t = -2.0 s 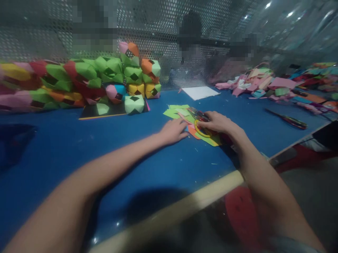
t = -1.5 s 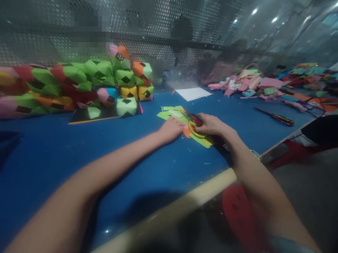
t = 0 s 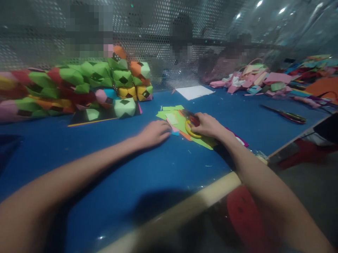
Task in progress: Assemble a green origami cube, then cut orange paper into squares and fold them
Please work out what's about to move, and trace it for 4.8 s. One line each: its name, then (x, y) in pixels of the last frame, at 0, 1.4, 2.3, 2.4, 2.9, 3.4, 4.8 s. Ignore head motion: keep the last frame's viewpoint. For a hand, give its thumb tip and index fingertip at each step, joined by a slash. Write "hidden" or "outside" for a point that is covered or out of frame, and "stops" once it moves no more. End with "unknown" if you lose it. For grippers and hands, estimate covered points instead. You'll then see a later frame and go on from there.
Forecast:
left hand: (170, 132)/(171, 133) (127, 121)/(133, 120) (115, 123)/(115, 120) (113, 123)/(114, 121) (88, 119)/(90, 115) (94, 116)/(97, 116) (93, 119)/(94, 116)
right hand: (189, 128)/(193, 120) (161, 114)/(164, 116) (139, 116)/(142, 117) (140, 116)/(142, 117) (143, 116)/(143, 117) (144, 117)/(143, 117) (141, 118)/(143, 117)

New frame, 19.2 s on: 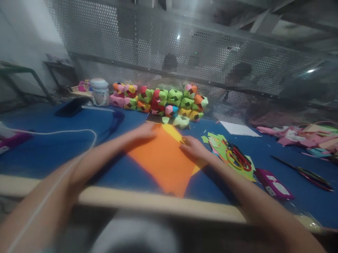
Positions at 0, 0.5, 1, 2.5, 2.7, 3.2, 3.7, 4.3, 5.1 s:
stack of orange and yellow paper sheets: (167, 159) (163, 164) (159, 154) (174, 119) (176, 109) (173, 120) (172, 125) (191, 121) (179, 136)
left hand: (157, 134)/(162, 127) (156, 136)/(161, 125) (154, 123)/(153, 121) (150, 123)/(149, 122) (148, 119)/(148, 116) (147, 128)/(147, 125) (150, 132)/(149, 130) (150, 130)/(149, 132) (151, 123)/(153, 122)
right hand: (181, 145)/(180, 141) (172, 133)/(170, 127) (172, 126)/(170, 116) (190, 132)/(191, 128) (193, 129)/(193, 126) (188, 135)/(188, 132) (191, 137)/(190, 139) (208, 133)/(212, 136) (198, 146)/(197, 145)

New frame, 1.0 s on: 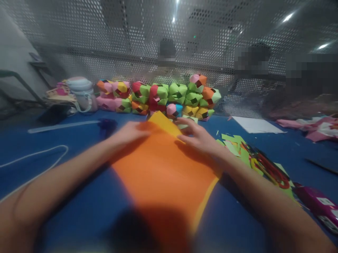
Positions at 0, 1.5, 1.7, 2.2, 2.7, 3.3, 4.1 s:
stack of orange and yellow paper sheets: (165, 177) (181, 125) (183, 112) (179, 125) (178, 133) (203, 125) (189, 147)
left hand: (154, 134)/(153, 130) (149, 134)/(147, 131) (146, 129)/(146, 123) (146, 139)/(145, 135) (150, 145)/(149, 141) (150, 142)/(149, 144) (151, 132)/(153, 131)
right hand: (179, 136)/(175, 121) (203, 141)/(203, 134) (208, 138)/(207, 131) (201, 145)/(200, 138) (206, 148)/(203, 150) (229, 143)/(234, 145) (216, 160)/(213, 156)

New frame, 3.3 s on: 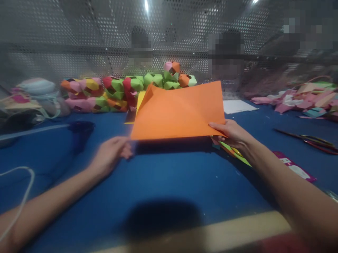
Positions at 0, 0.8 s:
stack of orange and yellow paper sheets: (180, 114) (169, 138)
left hand: (129, 139)/(129, 142) (129, 129)/(132, 128)
right hand: (204, 127)/(209, 128) (195, 145)/(193, 142)

